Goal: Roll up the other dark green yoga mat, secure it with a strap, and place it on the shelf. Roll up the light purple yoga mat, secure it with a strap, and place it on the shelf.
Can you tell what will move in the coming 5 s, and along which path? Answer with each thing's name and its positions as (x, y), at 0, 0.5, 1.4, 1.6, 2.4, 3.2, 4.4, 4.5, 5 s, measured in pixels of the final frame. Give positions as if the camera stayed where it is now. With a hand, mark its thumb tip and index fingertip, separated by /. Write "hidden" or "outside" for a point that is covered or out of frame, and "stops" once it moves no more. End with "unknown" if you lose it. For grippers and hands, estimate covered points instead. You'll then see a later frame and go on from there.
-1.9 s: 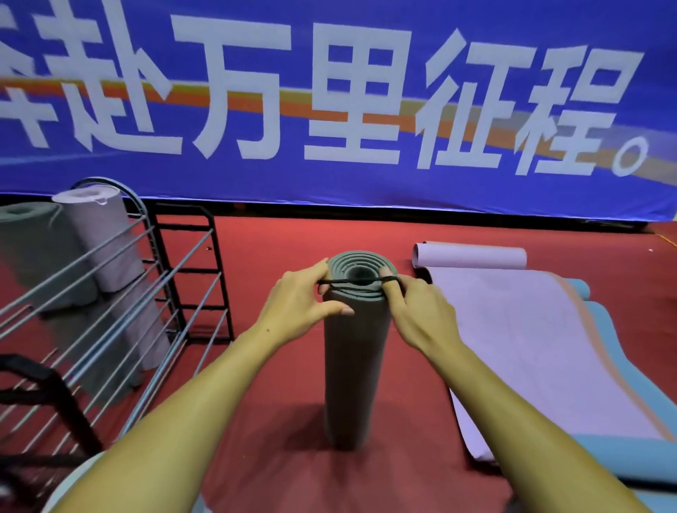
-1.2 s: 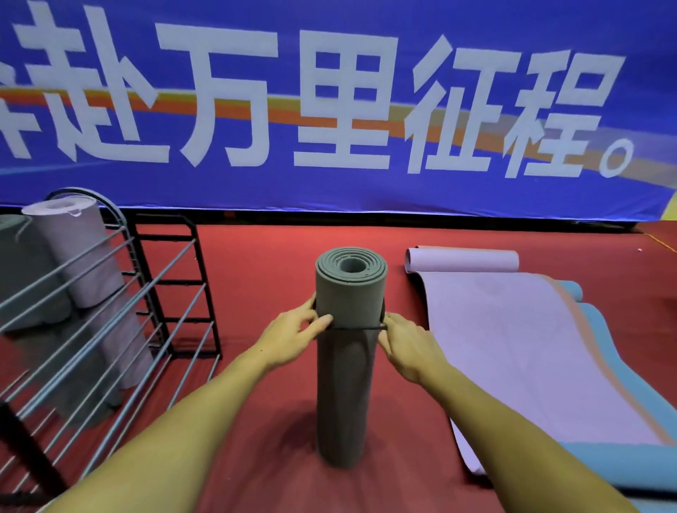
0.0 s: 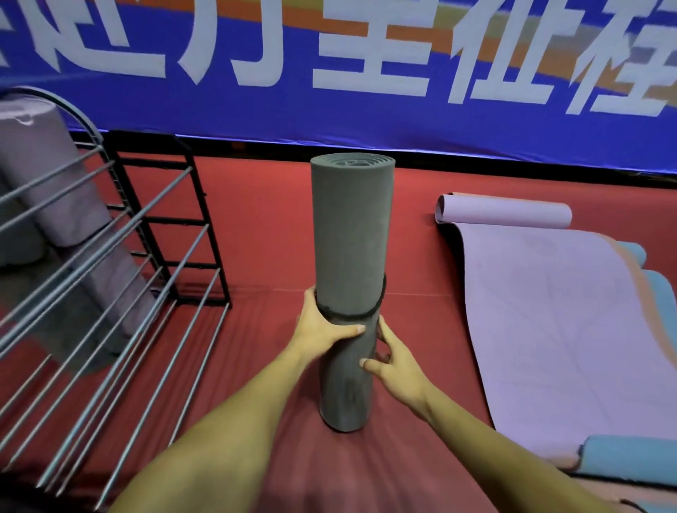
dark green rolled yoga mat: (350, 296) (296, 115) hidden outside outside outside hidden hidden hidden
black elastic strap: (351, 316) (306, 175) hidden outside outside hidden hidden hidden hidden
left hand: (366, 331)/(326, 290) (313, 197)/(266, 143) unknown
right hand: (370, 368)/(370, 317) (300, 326)/(364, 265) outside outside outside outside (606, 371)/(602, 362) (599, 409)/(596, 397) (573, 443)/(578, 433)

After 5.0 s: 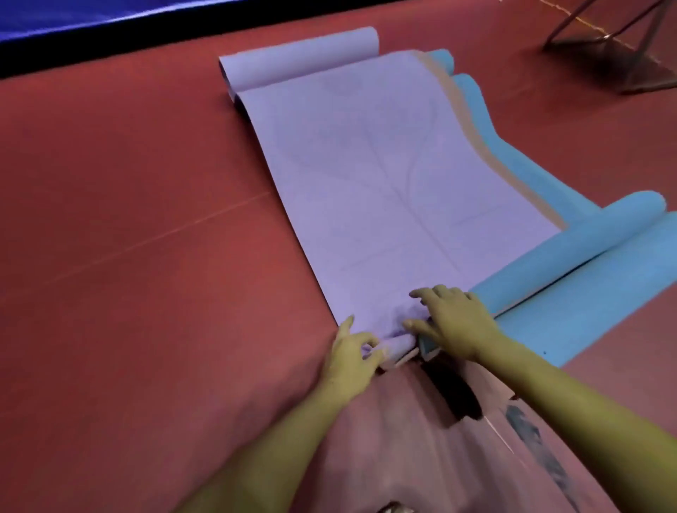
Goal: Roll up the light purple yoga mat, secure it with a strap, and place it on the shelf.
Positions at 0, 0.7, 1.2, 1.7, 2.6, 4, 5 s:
light purple yoga mat: (381, 185) (366, 192) (303, 195) (303, 196) (171, 258) (150, 281) (135, 338)
left hand: (387, 351)/(380, 350) (358, 290)/(349, 304) (192, 309)/(189, 320) (201, 304)/(201, 319) (7, 430)/(14, 439) (21, 288)/(20, 299) (67, 350)/(60, 342)
right hand: (403, 321)/(413, 296) (395, 317)/(418, 254) (391, 309)/(430, 245) (400, 266)/(429, 261) (335, 311)/(345, 290) (240, 177)/(267, 164) (200, 278)/(220, 258)

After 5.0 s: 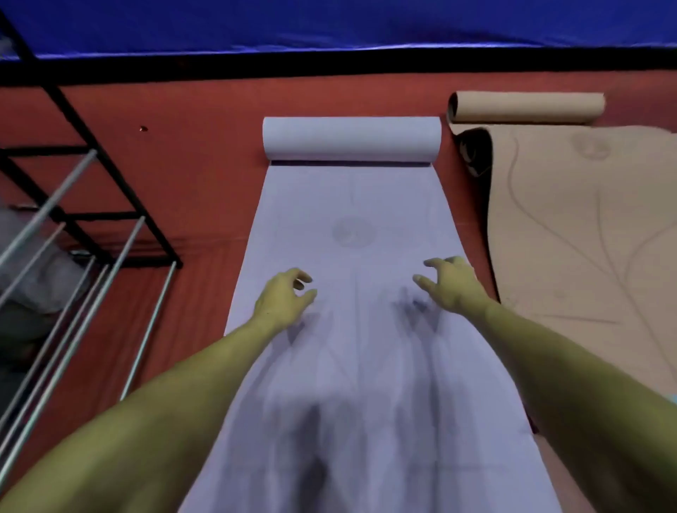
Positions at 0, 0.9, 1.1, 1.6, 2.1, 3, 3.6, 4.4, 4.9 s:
light purple yoga mat: (358, 307) (357, 343) (357, 349) (357, 348) (359, 350) (362, 350) (357, 348) (357, 344) (358, 338)
left hand: (313, 294)/(308, 286) outside outside outside outside outside outside outside outside
right hand: (415, 279)/(428, 267) outside outside outside outside outside outside outside outside

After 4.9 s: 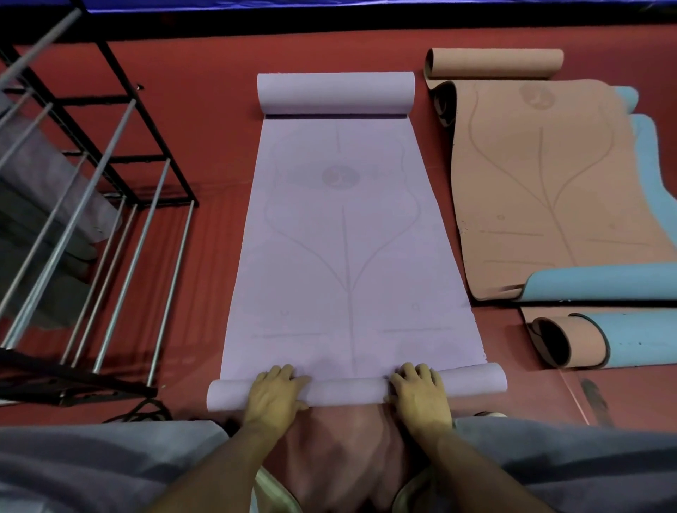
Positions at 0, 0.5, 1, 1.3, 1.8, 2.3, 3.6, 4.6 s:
light purple yoga mat: (345, 241) (345, 237) (345, 234) (344, 233) (346, 236) (345, 232) (346, 225) (345, 226)
left hand: (302, 433)/(301, 398) (300, 414)/(296, 386) (281, 404)/(287, 373) (291, 406)/(286, 379) (293, 376)/(295, 369) (296, 379)/(292, 370) (302, 358)/(302, 342) (314, 361)/(305, 342)
right hand: (397, 408)/(399, 396) (391, 401)/(397, 384) (392, 384)/(397, 372) (404, 396)/(403, 380) (397, 370)/(403, 363) (408, 386)/(403, 370) (409, 351)/(399, 340) (396, 360)/(401, 337)

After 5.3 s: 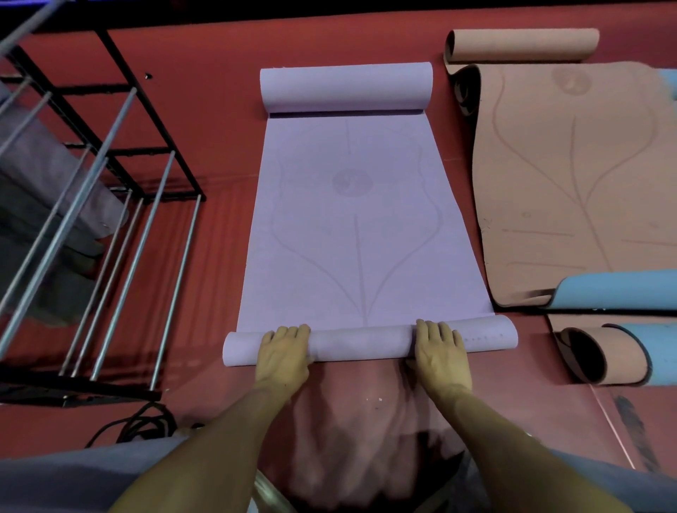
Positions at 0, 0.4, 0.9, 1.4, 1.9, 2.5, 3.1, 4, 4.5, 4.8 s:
light purple yoga mat: (357, 218) (356, 217) (356, 236) (355, 233) (356, 230) (356, 226) (356, 224) (355, 236) (355, 231) (355, 230)
left hand: (305, 369)/(304, 346) (312, 351)/(309, 324) (312, 378)/(313, 356) (314, 365)/(308, 344) (311, 348)/(307, 332) (332, 350)/(312, 331) (310, 368)/(302, 336) (304, 360)/(303, 336) (305, 346)/(311, 328) (305, 339)/(306, 322)
right hand: (426, 363)/(428, 338) (431, 357)/(426, 345) (443, 384)/(436, 370) (428, 362)/(421, 349) (427, 361)/(415, 345) (398, 351)/(404, 326) (410, 364)/(415, 334) (413, 351)/(415, 332) (406, 343)/(411, 321) (406, 342)/(417, 323)

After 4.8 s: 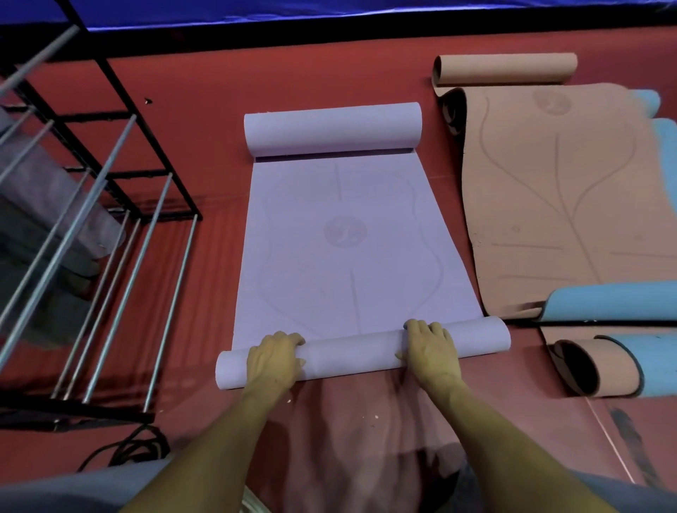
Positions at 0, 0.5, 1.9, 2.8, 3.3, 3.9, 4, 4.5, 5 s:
left hand: (300, 357)/(300, 339) (307, 384)/(300, 348) (283, 388)/(296, 346) (279, 373)/(296, 358) (283, 364)/(294, 338) (310, 355)/(287, 335) (315, 357)/(288, 330) (289, 362)/(287, 333) (298, 361)/(287, 324)
right hand: (400, 358)/(411, 338) (406, 357)/(416, 325) (428, 355)/(420, 344) (424, 355)/(414, 335) (419, 346)/(414, 331) (382, 358)/(404, 326) (376, 354)/(402, 322) (396, 366)/(407, 332) (409, 354)/(406, 321)

